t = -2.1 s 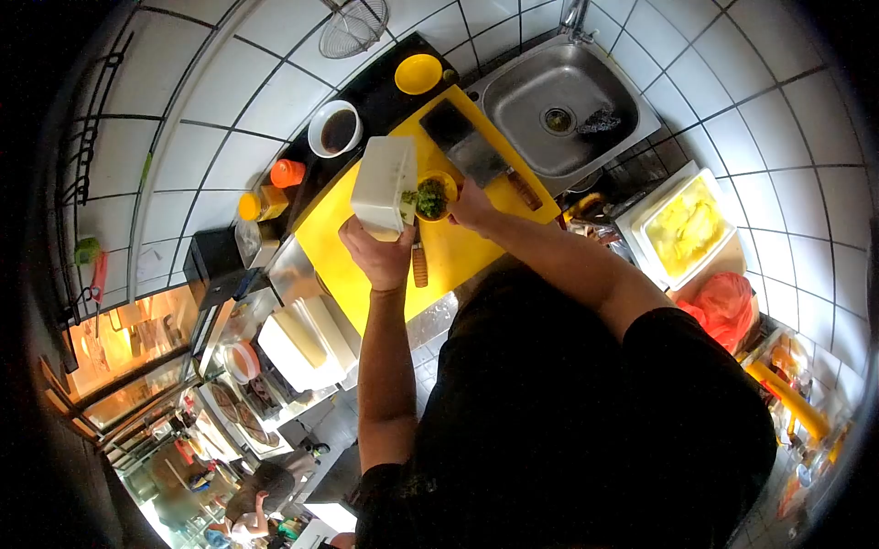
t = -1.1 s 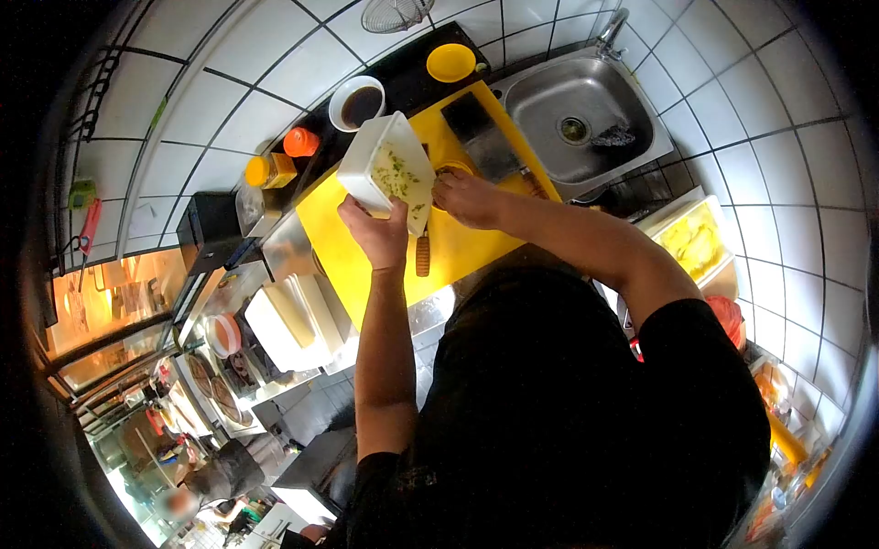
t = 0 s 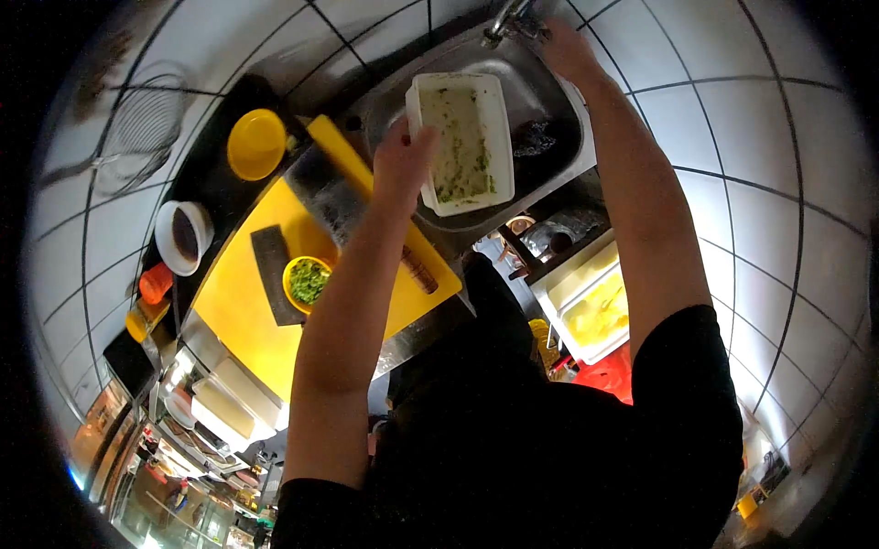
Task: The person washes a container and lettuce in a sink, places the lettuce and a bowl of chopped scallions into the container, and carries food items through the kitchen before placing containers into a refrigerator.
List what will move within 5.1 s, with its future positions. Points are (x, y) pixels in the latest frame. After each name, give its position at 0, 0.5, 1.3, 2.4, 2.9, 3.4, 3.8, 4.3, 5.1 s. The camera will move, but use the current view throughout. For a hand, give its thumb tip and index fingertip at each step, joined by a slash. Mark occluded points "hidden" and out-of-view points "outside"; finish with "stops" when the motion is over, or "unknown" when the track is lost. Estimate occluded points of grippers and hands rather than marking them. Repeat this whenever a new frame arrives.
white rectangular plastic container: (461, 141) (467, 145) (441, 120) (421, 94) (409, 104) (462, 136) (475, 141) (477, 129) (432, 102)
dark steel wool scrubber: (533, 139) (533, 139) (533, 139) hidden (543, 128) (536, 86) (486, 68) (494, 71) (531, 81)
left hand: (432, 128)/(422, 121) (450, 118)/(434, 117) (428, 120)/(411, 107) (433, 132)/(390, 115) (427, 124)/(395, 127) (435, 118)/(393, 91) (457, 116)/(434, 80) (457, 121)/(434, 77) (396, 88)/(376, 90)
right hand: (541, 43)/(545, 18) (465, 92)/(465, 76) (468, 90)/(473, 85) (467, 111)/(458, 116) (498, 140)/(502, 120) (504, 107)/(510, 102) (465, 94)/(473, 80) (459, 100)/(463, 93) (497, 134)/(481, 117)

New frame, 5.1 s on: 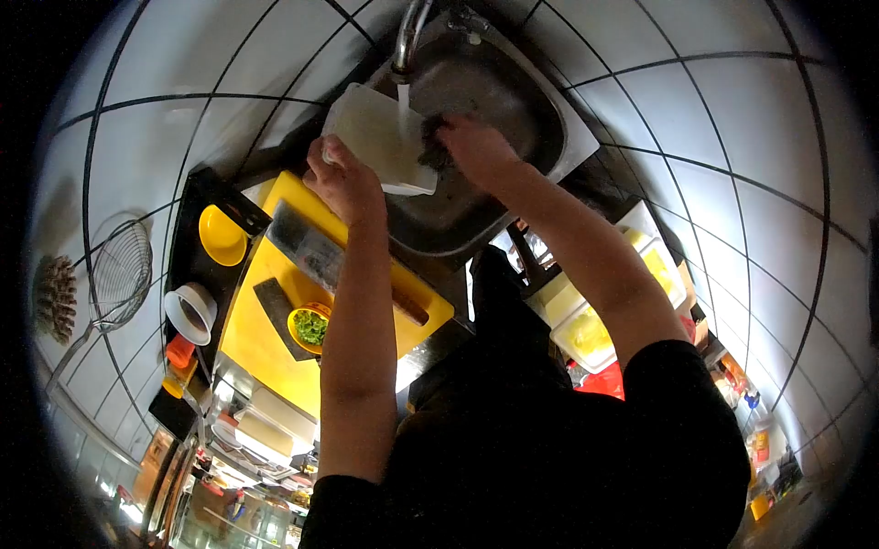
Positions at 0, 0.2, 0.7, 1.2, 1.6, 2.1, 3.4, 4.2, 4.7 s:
white rectangular plastic container: (380, 139) (377, 138) (377, 122) (421, 162) (436, 169) (436, 166) (397, 151) (398, 116) (393, 111)
dark steel wool scrubber: (435, 140) (494, 120) (494, 120) (494, 120) (494, 120) hidden (437, 136) (467, 137) (467, 137)
left hand: (336, 138)/(320, 139) (346, 132)/(316, 131) (351, 123)/(315, 122) (360, 122)/(352, 135) (405, 136)/(389, 124) (402, 133)/(400, 137) (377, 183)/(348, 157) (406, 149)/(359, 123) (415, 145)/(365, 113)
right hand: (461, 153)/(441, 136) (481, 132)/(483, 103) (421, 141)/(420, 139) (437, 140)/(436, 119) (466, 126)/(463, 115) (485, 119)/(484, 116) (436, 135)/(453, 109) (387, 121)/(381, 125) (398, 129)/(389, 124)

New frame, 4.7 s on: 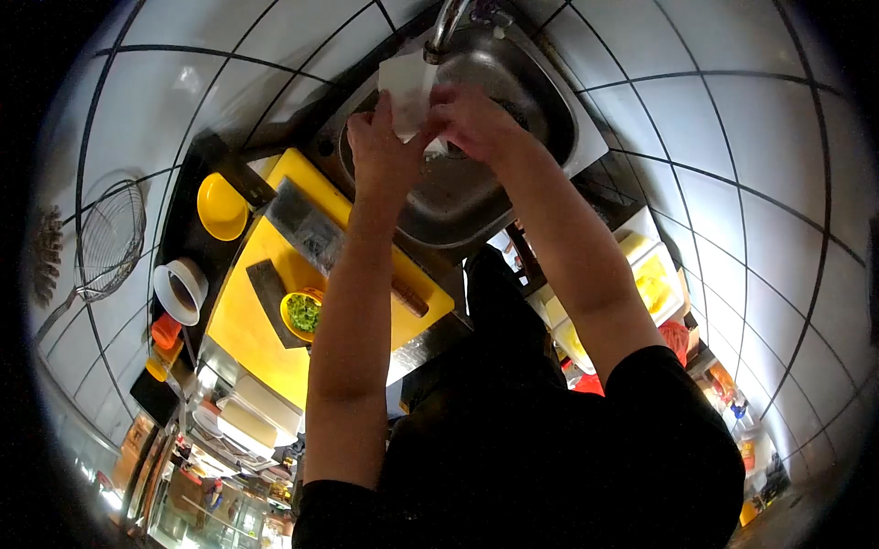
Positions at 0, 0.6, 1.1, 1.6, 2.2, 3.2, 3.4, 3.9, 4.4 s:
white rectangular plastic container: (409, 96) (399, 102) (393, 127) (394, 136) (465, 144) (258, 367) stops
dark steel wool scrubber: (510, 115) (510, 115) (510, 115) (489, 122) hidden (497, 103) stops
red plastic bag: (673, 340) (673, 340) (673, 340) (673, 340) (673, 340) (673, 340) (631, 401) (652, 403) (641, 486)
left hand: (433, 130)/(385, 94) (424, 131)/(384, 116) (407, 164)/(351, 147) (409, 208)/(370, 169) (447, 254)/(445, 216) (282, 400)/(302, 386) (308, 416)/(318, 408) (331, 429)/(332, 414) (350, 446)/(352, 431)
right hand: (417, 112)/(407, 107) (412, 112)/(407, 123) (555, 15)/(545, 12) (494, 151)/(481, 117) (512, 133)/(514, 99) (623, 398)/(655, 396) (639, 402)/(670, 412) (681, 408)/(681, 401) (656, 545)/(682, 521)

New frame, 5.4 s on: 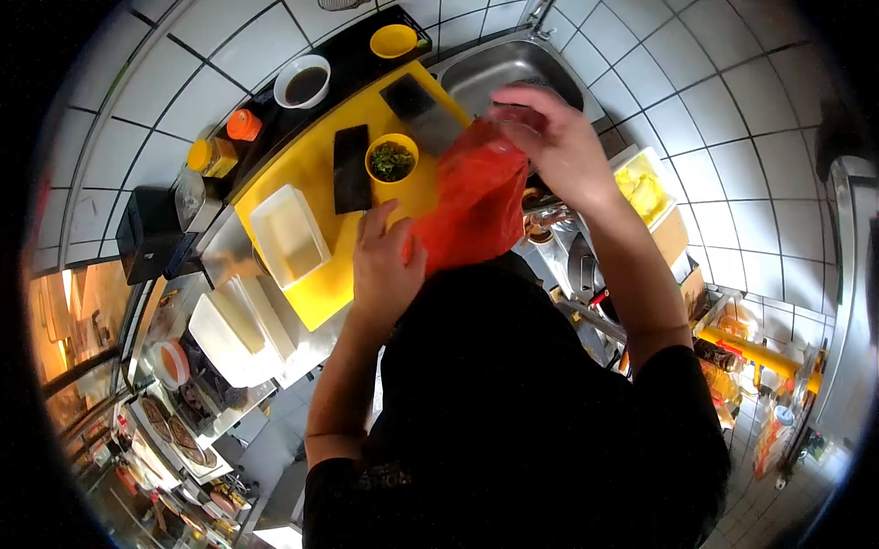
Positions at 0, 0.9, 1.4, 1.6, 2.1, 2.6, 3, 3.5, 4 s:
red plastic bag: (477, 192) (471, 178) (467, 186) (459, 186) (457, 194) (463, 192) (466, 170) (448, 148) (480, 154)
left hand: (409, 239)/(412, 225) (477, 218)/(471, 216) (472, 186)/(473, 175) (474, 180)/(474, 169) (472, 185)/(473, 176) (475, 179)/(478, 172) (463, 154)/(472, 148) (435, 135)/(447, 126) (417, 151)/(432, 140)
right hand: (507, 130)/(495, 101) (534, 118)/(537, 99) (516, 147)/(512, 149) (519, 142)/(510, 143) (527, 136)/(513, 134) (531, 123)/(517, 121) (539, 84)/(519, 81) (527, 128)/(520, 120) (561, 91)/(579, 81)

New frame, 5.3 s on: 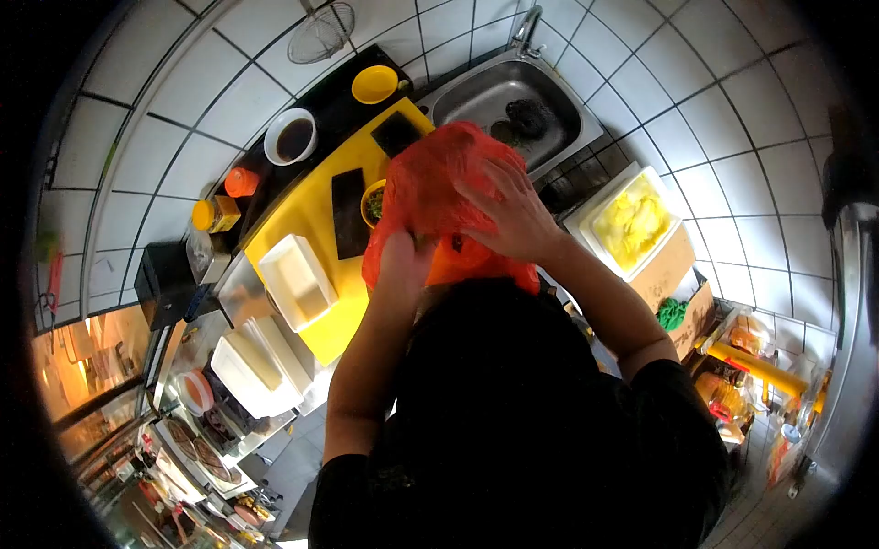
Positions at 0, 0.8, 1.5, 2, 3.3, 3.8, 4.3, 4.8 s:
red plastic bag: (450, 206) (458, 238) (466, 223) (468, 200) (459, 203) (459, 202) (465, 207) (465, 207)
head of green lettuce: hidden hidden (432, 240) (406, 252) (314, 250) (312, 263) stops
left hand: (402, 208)/(411, 196) (434, 241)/(437, 234) (426, 246)/(420, 228) (368, 295)/(373, 273) (298, 296)/(304, 281) (300, 309)/(305, 295) stops
right hand: (471, 221)/(469, 200) (422, 206)/(421, 197) (447, 147)/(443, 144) (473, 137)/(471, 132) (458, 200)/(453, 192) (453, 196)/(448, 191) (438, 226)/(428, 219) (443, 232)/(438, 229)

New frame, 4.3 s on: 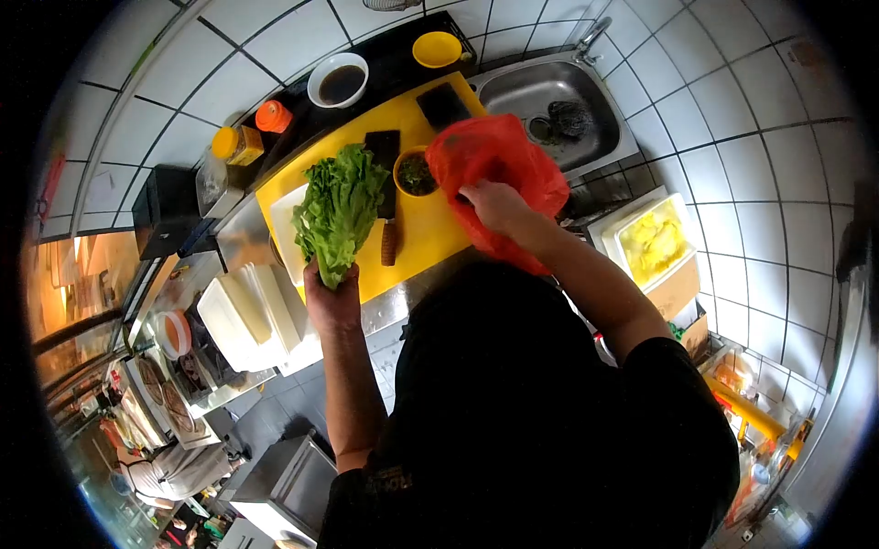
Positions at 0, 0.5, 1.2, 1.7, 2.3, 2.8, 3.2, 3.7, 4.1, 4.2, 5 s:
head of green lettuce: (339, 210) (337, 216) (373, 175) (553, 93) (575, 102) (583, 116) (581, 110) (555, 98) (555, 101) (553, 100) (553, 87)
left hand: (314, 256)/(324, 243) (315, 263)/(324, 248) (348, 228)/(355, 215) (537, 138)/(527, 109) (592, 118)/(574, 105) (611, 71)/(612, 57) (592, 81)/(581, 78) (557, 67)/(540, 72) (556, 67)/(539, 77) (546, 65)/(534, 78) (546, 67)/(548, 78)
right hand: (474, 203)/(464, 194) (480, 210)/(474, 207) (514, 182)/(508, 169) (577, 108)/(550, 104) (578, 113)/(565, 113) (560, 111)/(547, 117) (563, 95)/(550, 91) (549, 86)/(534, 81) (549, 88)/(533, 84) (547, 87)/(532, 84) (535, 86)/(545, 82)

